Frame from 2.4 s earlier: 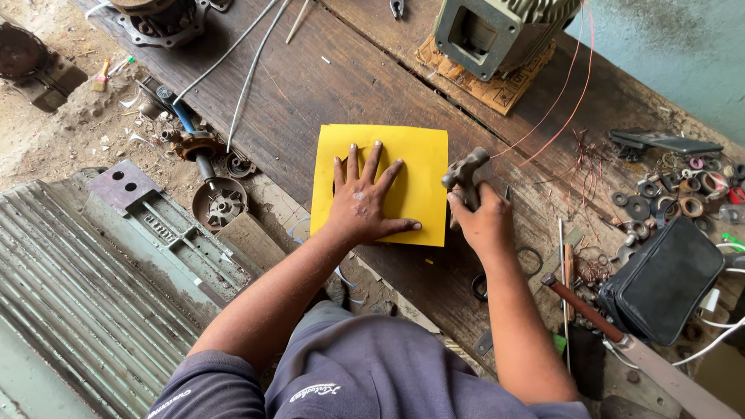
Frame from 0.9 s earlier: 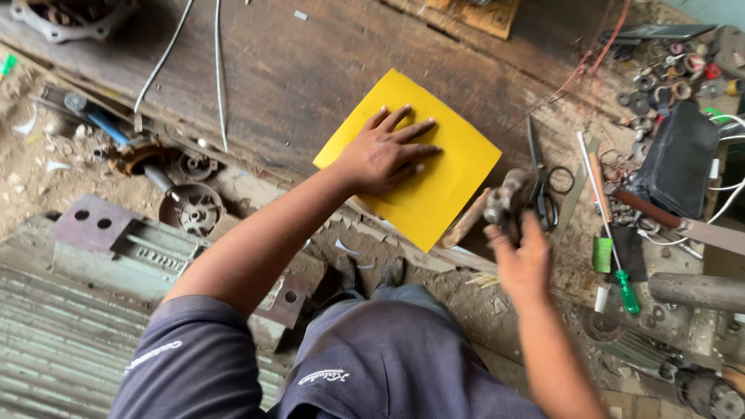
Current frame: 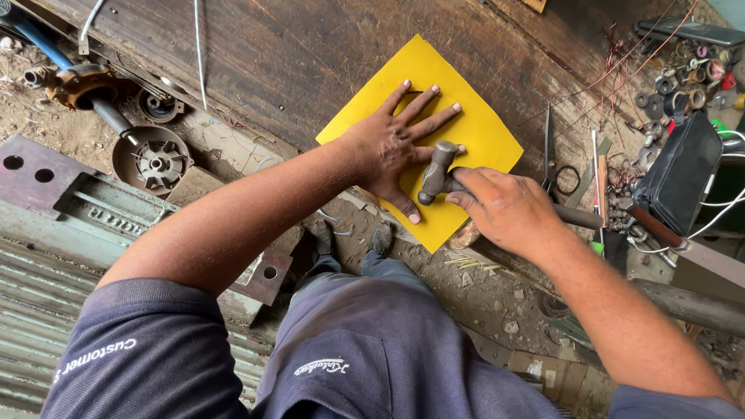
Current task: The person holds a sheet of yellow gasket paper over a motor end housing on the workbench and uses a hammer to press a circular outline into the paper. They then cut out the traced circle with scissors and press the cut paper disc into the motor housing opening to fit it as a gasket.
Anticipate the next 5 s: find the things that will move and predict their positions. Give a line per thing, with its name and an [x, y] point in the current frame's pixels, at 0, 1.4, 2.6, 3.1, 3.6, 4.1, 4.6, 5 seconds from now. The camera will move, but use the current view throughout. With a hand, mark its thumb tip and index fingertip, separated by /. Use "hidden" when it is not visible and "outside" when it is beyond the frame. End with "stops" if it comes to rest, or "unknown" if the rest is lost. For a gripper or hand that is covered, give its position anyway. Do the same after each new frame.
ball-peen hammer: [466, 185] [473, 171] [467, 170] [469, 173] [476, 164] [473, 166] [481, 153] [484, 149]
right hand: [451, 199]/[459, 178] [461, 187]/[469, 168] [454, 185]/[457, 160] [470, 193]/[464, 172] [477, 183]/[471, 160] [479, 186]/[472, 165] [488, 172]/[479, 150] [484, 168]/[481, 145]

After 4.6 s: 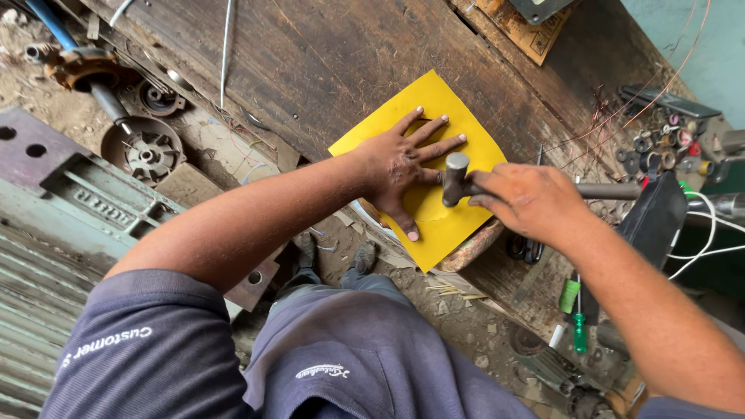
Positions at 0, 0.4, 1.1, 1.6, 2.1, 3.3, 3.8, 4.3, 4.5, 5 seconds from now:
ball-peen hammer: [477, 185] [481, 182] [489, 179] [490, 176] [486, 181] [485, 169] [461, 125] [459, 121] [458, 115] [463, 117]
yellow gasket paper sheet: [424, 169] [424, 168] [427, 168] [427, 169] [430, 169] [414, 167] [411, 163] [401, 157] stops
left hand: [408, 243]/[464, 176] [410, 241]/[462, 174] [413, 238]/[466, 172] [415, 238]/[468, 173] [420, 238]/[465, 152] [416, 230]/[459, 153] [414, 229]/[454, 155] [392, 191]/[316, 142] [387, 171]/[310, 157] [398, 168]/[360, 161]
right hand: [482, 203]/[476, 182] [479, 199]/[478, 178] [495, 196]/[490, 176] [486, 193]/[481, 169] [486, 196]/[480, 176] [464, 183]/[469, 167] [433, 147]/[457, 105] [427, 140]/[446, 92] [425, 137]/[440, 102] [424, 137]/[444, 114]

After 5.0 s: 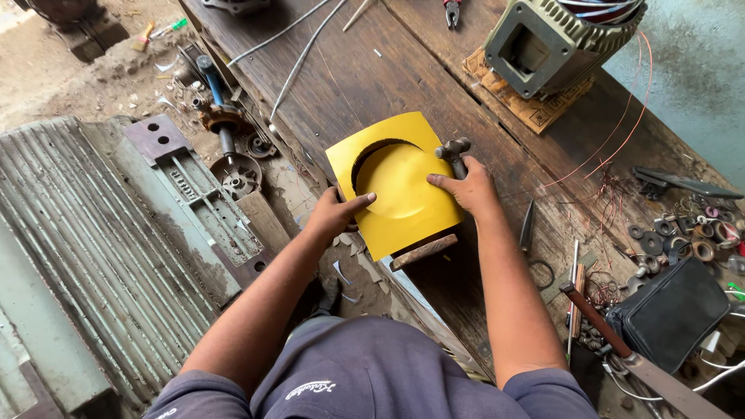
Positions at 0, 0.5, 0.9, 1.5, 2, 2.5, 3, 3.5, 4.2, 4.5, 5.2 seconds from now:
ball-peen hammer: [458, 163] [451, 190] [458, 226] [460, 234] [458, 231] [458, 233] [457, 232] [458, 234] [436, 228] stops
yellow gasket paper sheet: [393, 185] [387, 182] [403, 186] [407, 188] [409, 190] [406, 191] [406, 193] [408, 193] [415, 196] stops
rusty motor end housing: [424, 251] [369, 248] [346, 226] [344, 224] [341, 230] stops
left hand: [383, 186]/[363, 184] [370, 178]/[365, 166] [388, 168]/[394, 155] [381, 178]/[392, 141] [426, 201]/[413, 138] [424, 206]/[440, 136] [377, 243]/[443, 184] [382, 249]/[444, 205] [386, 254]/[444, 186] stops
right hand: [418, 172]/[444, 161] [410, 189]/[442, 185] [422, 205]/[453, 216] [426, 214]/[459, 224] [423, 207]/[459, 217] [423, 211]/[455, 224] [421, 214]/[455, 226] [439, 240]/[457, 228] [417, 233]/[432, 226] stops

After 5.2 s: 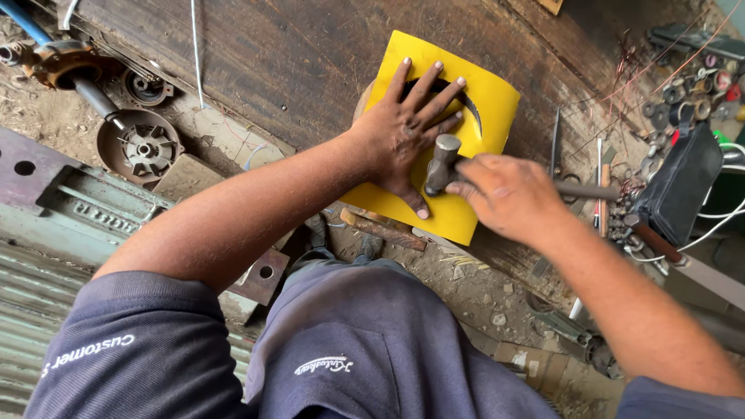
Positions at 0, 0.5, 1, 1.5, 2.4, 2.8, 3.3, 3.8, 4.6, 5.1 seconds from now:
ball-peen hammer: [466, 172] [475, 157] [468, 167] [476, 155] [476, 149] [473, 150] [487, 146] [486, 154] [486, 150] [493, 135]
right hand: [456, 190]/[462, 171] [457, 175]/[467, 157] [453, 182]/[457, 162] [463, 173]/[466, 156] [463, 166]/[468, 147] [457, 167]/[460, 146] [474, 165]/[475, 142] [472, 169]/[475, 147] [475, 171]/[476, 152] [478, 154]/[479, 129]

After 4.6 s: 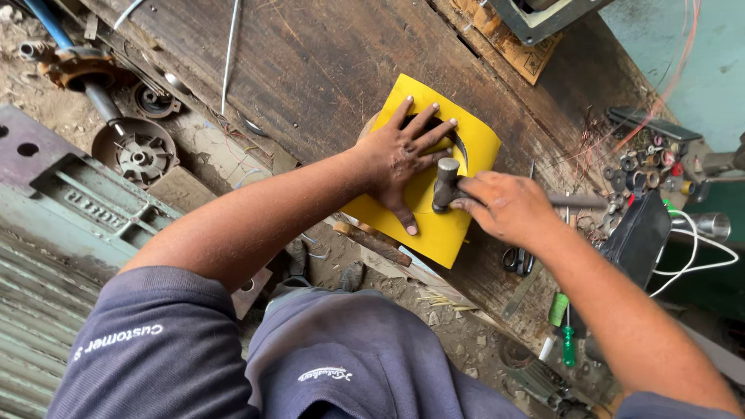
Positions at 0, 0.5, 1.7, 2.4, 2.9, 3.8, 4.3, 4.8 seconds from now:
ball-peen hammer: [469, 190] [476, 177] [478, 172] [469, 182] [464, 172] [465, 162] [465, 161] [471, 159]
left hand: [407, 234]/[446, 149] [403, 234]/[443, 147] [404, 233]/[443, 146] [407, 233]/[434, 148] [405, 232]/[442, 148] [397, 228]/[430, 151] stops
right hand: [458, 207]/[460, 191] [462, 191]/[464, 170] [466, 187]/[467, 166] [459, 199]/[461, 181] [456, 189]/[458, 172] [460, 179]/[456, 166] [466, 178]/[459, 162] [463, 178]/[460, 159]

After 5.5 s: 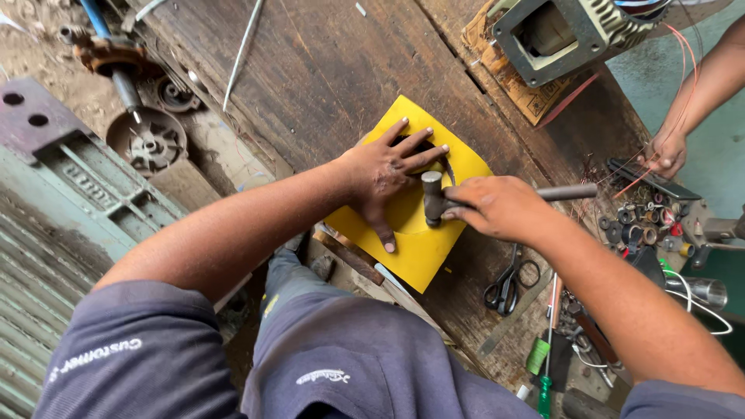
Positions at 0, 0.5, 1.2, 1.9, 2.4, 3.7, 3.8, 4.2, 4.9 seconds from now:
ball-peen hammer: [459, 199] [468, 186] [470, 185] [472, 176] [473, 170] [475, 207] [473, 212] [472, 207] [467, 190]
left hand: [383, 249]/[427, 178] [386, 251]/[425, 174] [383, 249]/[421, 176] [385, 249]/[422, 175] [386, 247]/[421, 175] [404, 252]/[430, 186] [405, 251]/[423, 187] [406, 247]/[418, 188] [406, 244]/[440, 184]
right hand: [454, 215]/[452, 198] [462, 205]/[461, 185] [465, 201]/[465, 184] [472, 195]/[460, 173] [471, 185]/[465, 165] [467, 225]/[469, 203] [467, 230]/[466, 209] [471, 223]/[469, 208] [458, 207]/[457, 184]

